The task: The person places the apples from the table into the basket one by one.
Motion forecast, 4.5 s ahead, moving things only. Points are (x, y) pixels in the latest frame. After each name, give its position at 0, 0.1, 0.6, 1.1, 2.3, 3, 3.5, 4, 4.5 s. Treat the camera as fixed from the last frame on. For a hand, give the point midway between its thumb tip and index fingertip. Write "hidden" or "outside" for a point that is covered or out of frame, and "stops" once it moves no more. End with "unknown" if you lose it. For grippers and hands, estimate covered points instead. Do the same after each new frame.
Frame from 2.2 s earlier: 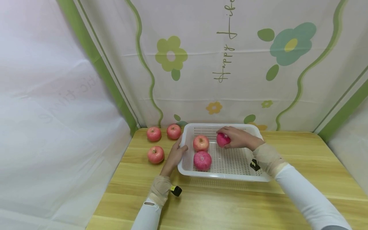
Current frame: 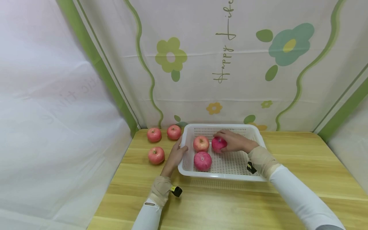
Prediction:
right hand: (218, 145) (218, 145) (222, 143) (231, 139) (255, 141) (259, 143) (259, 143) (262, 144) (263, 144)

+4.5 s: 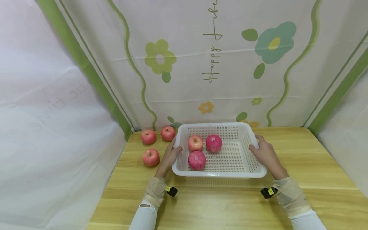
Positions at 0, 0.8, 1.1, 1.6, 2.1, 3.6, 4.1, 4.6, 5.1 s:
left hand: (179, 141) (180, 144) (178, 143) (171, 144) (165, 144) (157, 154) stops

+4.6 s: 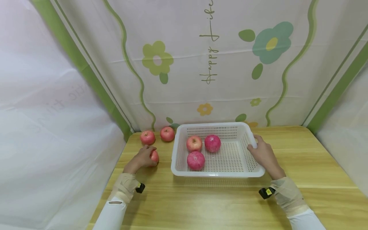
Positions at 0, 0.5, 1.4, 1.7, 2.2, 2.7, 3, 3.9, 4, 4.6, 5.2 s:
light red apple: (151, 157) (151, 157) (151, 150) (152, 148) (155, 146) (158, 145) (160, 144) (166, 143) (166, 142) (170, 141) (175, 137)
left hand: (155, 158) (155, 156) (157, 150) (156, 149) (158, 146) (161, 145) (164, 144) (169, 142) (170, 142) (174, 143) (178, 136)

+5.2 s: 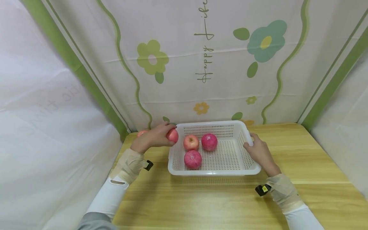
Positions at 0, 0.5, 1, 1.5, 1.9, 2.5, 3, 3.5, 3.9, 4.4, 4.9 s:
light red apple: (171, 136) (177, 136) (183, 136) (191, 138) (197, 140) (205, 144) (208, 147) (211, 152) (213, 156) (214, 158) (214, 160)
left hand: (175, 136) (180, 137) (188, 137) (196, 139) (202, 143) (208, 147) (211, 152) (216, 156) (217, 159) (218, 162) (219, 164)

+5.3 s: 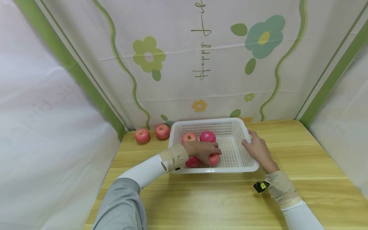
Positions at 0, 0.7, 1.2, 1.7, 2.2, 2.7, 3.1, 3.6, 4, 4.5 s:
left hand: (218, 161) (218, 162) (217, 160) (213, 151) (204, 140) (191, 132) (180, 125) (167, 124) (164, 125) (163, 126)

